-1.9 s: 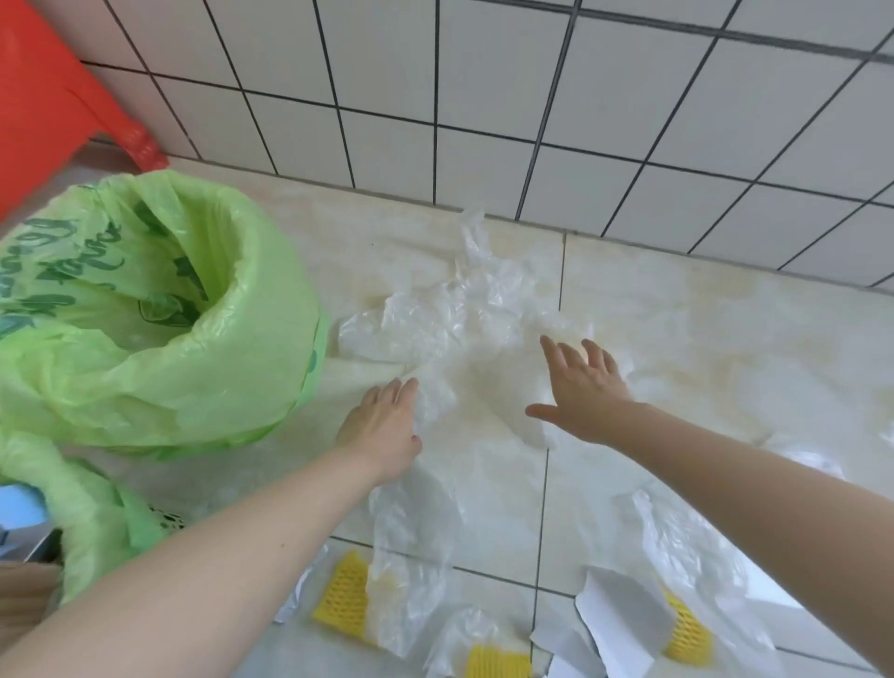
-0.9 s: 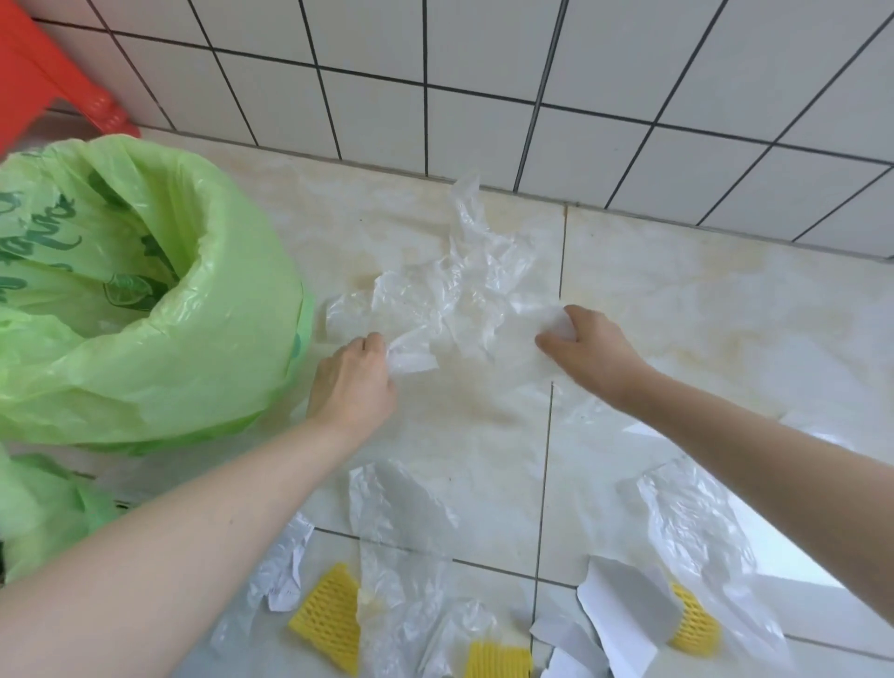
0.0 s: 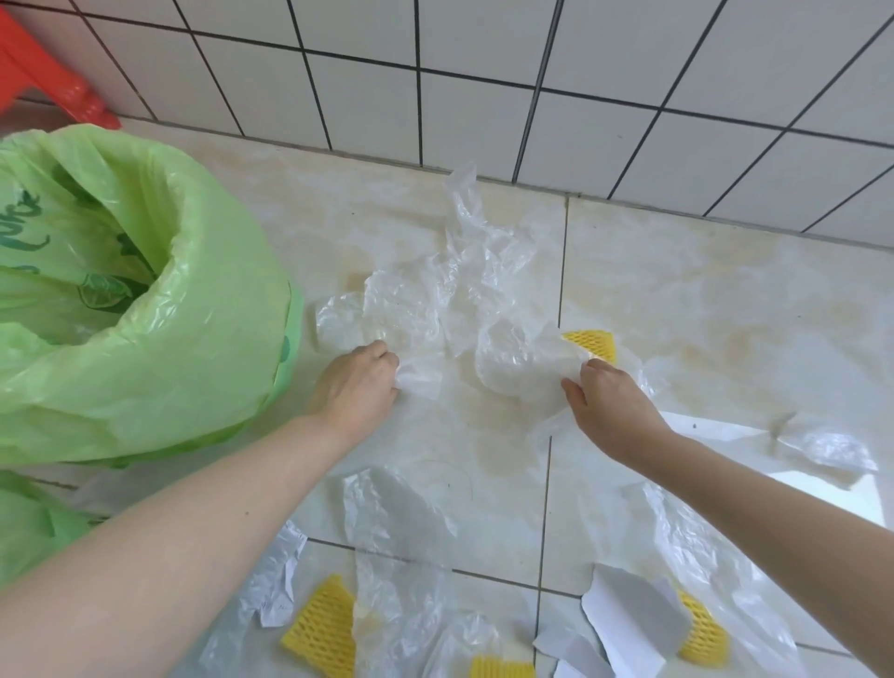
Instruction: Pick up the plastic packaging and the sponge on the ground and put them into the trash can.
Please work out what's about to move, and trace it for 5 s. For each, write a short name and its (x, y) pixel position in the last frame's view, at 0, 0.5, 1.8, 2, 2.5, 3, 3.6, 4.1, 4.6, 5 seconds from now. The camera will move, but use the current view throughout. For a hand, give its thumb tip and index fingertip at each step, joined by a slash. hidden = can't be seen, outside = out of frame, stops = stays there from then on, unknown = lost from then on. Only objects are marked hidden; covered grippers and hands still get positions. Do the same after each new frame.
translucent plastic bag: (405, 343) (405, 311) (257, 372) (156, 293) outside outside (78, 318) (24, 294) stops
translucent plastic bag: (528, 363) (538, 354) (507, 380) (398, 298) (36, 94) (46, 201) (108, 280) (108, 251) stops
left hand: (381, 376)/(382, 372) (374, 349)/(385, 335) (270, 382)/(235, 379) (146, 293)/(129, 295) outside outside/(10, 290) (91, 330)/(74, 292) (82, 294)/(100, 252) (283, 562)/(284, 514) (274, 573)/(245, 531)
right hand: (569, 376)/(588, 400) (585, 364)/(603, 387) (531, 381)/(531, 390) (424, 285)/(429, 300) (48, 70)/(33, 83) (82, 222)/(78, 234) (104, 256)/(111, 224) (230, 316)/(228, 261) (385, 525)/(385, 460) (391, 547)/(407, 466)

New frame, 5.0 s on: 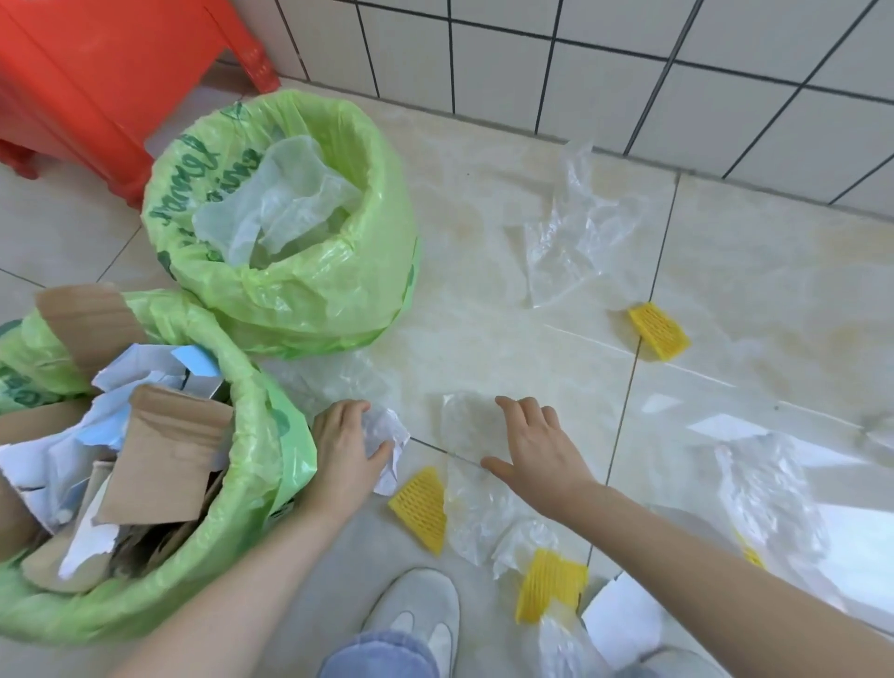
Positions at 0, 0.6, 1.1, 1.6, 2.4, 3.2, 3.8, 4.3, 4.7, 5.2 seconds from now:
small clear plastic wrapper: (335, 384) (341, 415) (349, 410) (374, 364) (388, 392) (490, 372) (548, 334) (565, 331) (538, 356) (488, 345)
long clear plastic bag: (478, 475) (479, 444) (463, 447) (420, 547) (452, 528) (577, 383) (633, 381) (659, 391) (655, 367) (602, 306)
yellow foam net sponge: (420, 509) (420, 509) (420, 509) (420, 509) (443, 489) (587, 362) (638, 352) hidden hidden hidden
yellow foam net sponge: (658, 330) (658, 330) (658, 330) (658, 330) (658, 330) (658, 330) (658, 330) (662, 324) (654, 319) (581, 261)
crinkled clear plastic film: (559, 259) (559, 259) (559, 259) (559, 259) (559, 259) (559, 259) (559, 259) (555, 274) (534, 293) (510, 316)
left hand: (386, 455)/(367, 419) (337, 434)/(335, 431) (321, 383)/(330, 380) (379, 375)/(364, 383) (372, 412)/(387, 406) (483, 372)/(486, 350) (567, 288)/(567, 285) (547, 313)/(556, 308) (532, 334)/(540, 306) (483, 347)/(487, 343)
right hand: (481, 452)/(499, 393) (513, 431)/(513, 447) (500, 430)/(500, 445) (443, 506)/(418, 504) (481, 487)/(459, 483) (614, 374)/(605, 373) (654, 351)/(656, 354) (686, 363)/(671, 348) (692, 358)/(674, 329) (623, 260)/(605, 258)

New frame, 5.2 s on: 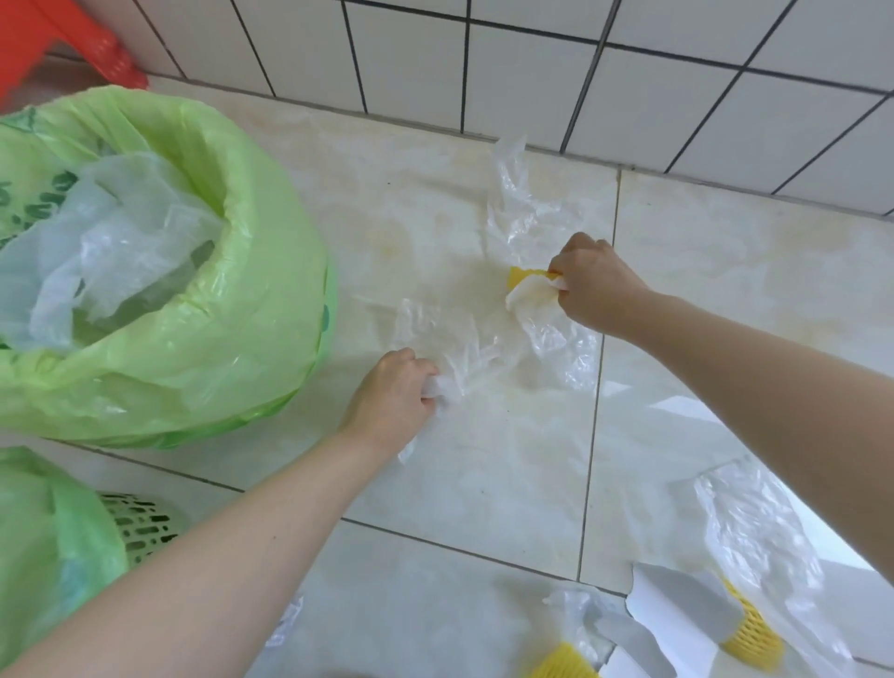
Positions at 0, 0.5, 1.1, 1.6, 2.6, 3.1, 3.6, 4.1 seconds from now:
small clear plastic wrapper: (430, 391) (418, 393) (418, 398) (364, 409) outside (78, 257) hidden hidden
long clear plastic bag: (556, 333) (533, 310) (525, 316) (549, 323) (50, 213) (102, 326) (122, 300) (134, 301)
yellow foam net sponge: (528, 280) (504, 276) (502, 279) (507, 226) (100, 81) (75, 169) (152, 219) (117, 221)
crinkled clear plastic film: (454, 350) (419, 348) (419, 351) (417, 350) outside (66, 193) (153, 260) hidden
crinkled clear plastic film: (524, 210) (524, 210) (519, 220) (517, 268) (64, 73) (110, 221) hidden hidden
left hand: (425, 394)/(429, 387) (406, 389)/(406, 390) (401, 390)/(399, 398) (368, 388)/(357, 388) outside (68, 270)/(75, 207) (115, 325)/(140, 318) (104, 278)/(106, 210)
right hand: (574, 277)/(554, 274) (550, 270)/(525, 272) (549, 286)/(517, 278) (570, 231)/(535, 225) (143, 144)/(127, 139) (73, 265)/(40, 154) (167, 284)/(165, 269) (140, 253)/(124, 203)

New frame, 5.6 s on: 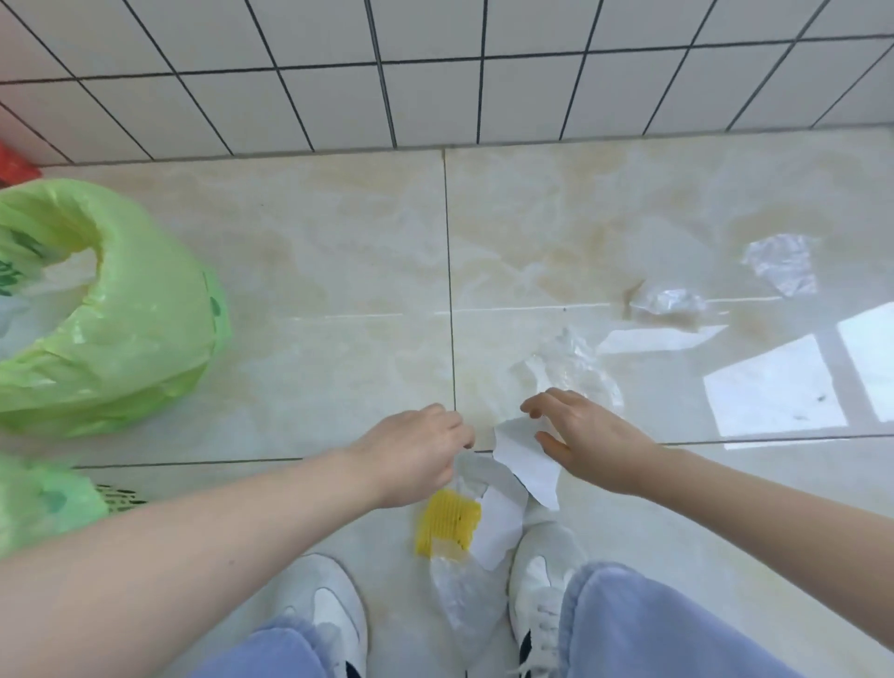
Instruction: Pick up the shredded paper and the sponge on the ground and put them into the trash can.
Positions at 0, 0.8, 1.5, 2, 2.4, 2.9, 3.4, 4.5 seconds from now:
torn white paper scrap: (496, 514) (508, 514) (417, 464) (251, 482) (258, 552) (260, 546) (268, 542) outside
large torn white paper piece: (527, 454) (527, 454) (518, 392) (359, 411) (353, 457) (322, 439) (298, 421) outside
crumpled white paper: (211, 536) (211, 536) (211, 536) (211, 536) (211, 536) (232, 514) (250, 517) hidden
yellow foam net sponge: (448, 521) (448, 521) (406, 511) (415, 490) stops
left hand: (453, 446)/(473, 432) (468, 554)/(507, 498) (387, 438)/(395, 433) (235, 502)/(224, 484) (226, 559)/(226, 529) (227, 544)/(228, 516) (228, 534)/(242, 528) outside
right hand: (535, 427)/(520, 402) (523, 456)/(527, 410) (542, 382)/(525, 371) (381, 402)/(364, 398) (365, 446)/(362, 449) (325, 411)/(321, 414) (300, 395)/(299, 399) outside

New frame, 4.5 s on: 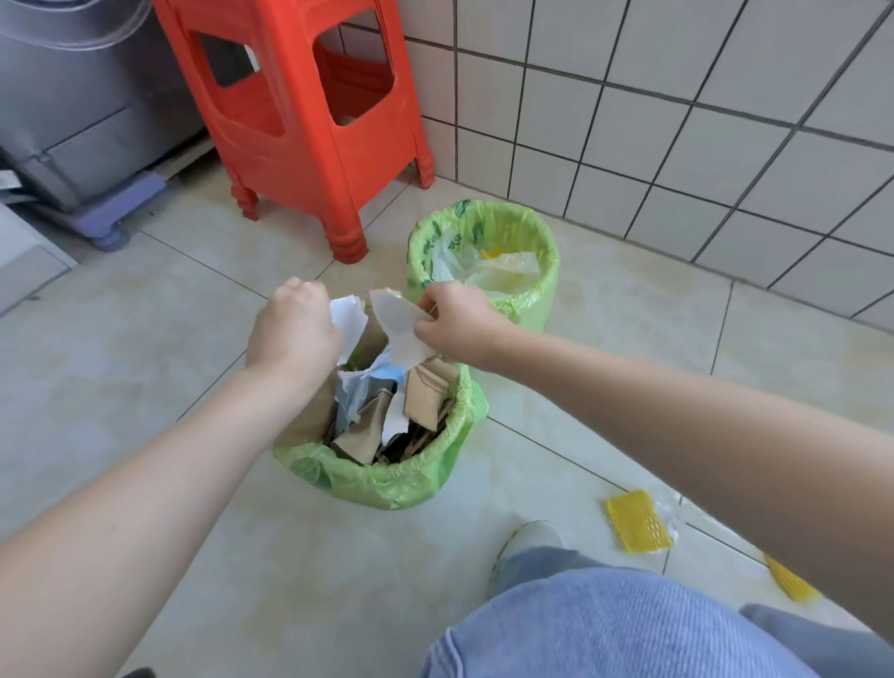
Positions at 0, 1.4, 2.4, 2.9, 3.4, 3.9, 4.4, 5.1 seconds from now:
large torn white paper piece: (401, 326) (408, 381) hidden hidden hidden hidden hidden hidden
yellow foam net sponge: (637, 521) (637, 521) (637, 521) (637, 521) (637, 521) (637, 521) (643, 541) (716, 516)
yellow foam net sponge: (791, 579) (791, 579) (791, 579) (775, 553) (767, 594) (704, 537) (676, 550) (799, 539)
small clear plastic wrapper: (641, 647) (641, 647) (641, 647) (654, 623) (667, 599) (644, 522) (630, 534) (691, 496)
small clear plastic scrap: (669, 512) (669, 512) (669, 512) (669, 512) (669, 512) (668, 515) (667, 518) (828, 507)
left hand: (307, 322)/(314, 322) (397, 327)/(399, 304) (687, 542)/(687, 542) (650, 642)/(668, 644) (683, 591)/(671, 596) (647, 518)/(651, 517) (628, 528)/(645, 526) (705, 499)/(713, 475)
right hand: (426, 319)/(422, 318) (521, 358)/(506, 346) (809, 553)/(784, 532) (792, 569)/(775, 537) (771, 562)/(761, 569) (701, 518)/(704, 489) (678, 521)/(671, 511) (809, 509)/(825, 527)

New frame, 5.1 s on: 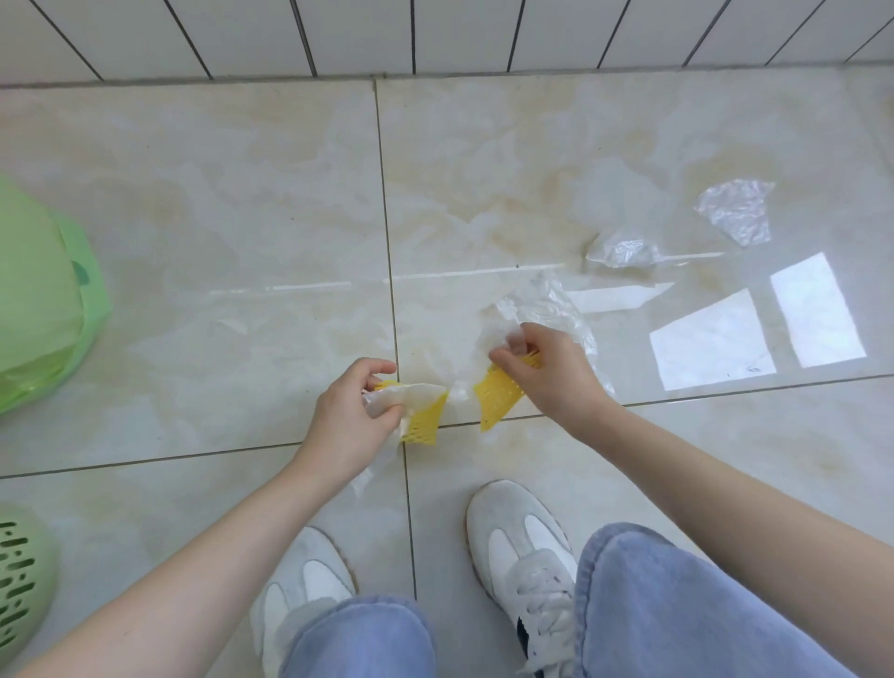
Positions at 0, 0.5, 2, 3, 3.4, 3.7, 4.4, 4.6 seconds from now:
yellow foam net sponge: (422, 415) (512, 371) (529, 353) (514, 330) (508, 326) (479, 322) (39, 353) outside
yellow foam net sponge: (501, 390) (623, 338) (716, 317) (625, 320) (614, 330) (603, 357) (489, 274) (239, 362)
small clear plastic wrapper: (398, 401) (493, 344) (520, 354) (497, 339) (490, 336) (460, 343) outside outside
small clear plastic scrap: (508, 340) (637, 279) (705, 258) hidden hidden hidden hidden hidden
large crinkled clear plastic bag: (552, 315) (552, 315) (551, 379) (535, 341) (519, 340) (473, 341) (131, 371) outside
small crumpled plastic wrapper: (622, 252) (622, 252) (622, 252) (570, 275) (552, 282) (546, 318) (364, 177) (99, 253)
small crinkled plastic sheet: (736, 210) (736, 210) (703, 233) (591, 262) (578, 273) (571, 307) (396, 151) (81, 213)
left hand: (399, 405)/(399, 369) (495, 347)/(491, 345) (528, 313)/(540, 318) (511, 298)/(512, 298) (501, 292)/(502, 289) (460, 292)/(487, 306) outside/(68, 311) outside
right hand: (498, 349)/(514, 364) (624, 289)/(651, 312) (728, 271)/(709, 268) (597, 283)/(598, 273) (590, 285)/(579, 259) (584, 309)/(570, 303) (393, 159)/(386, 155) (64, 210)/(61, 218)

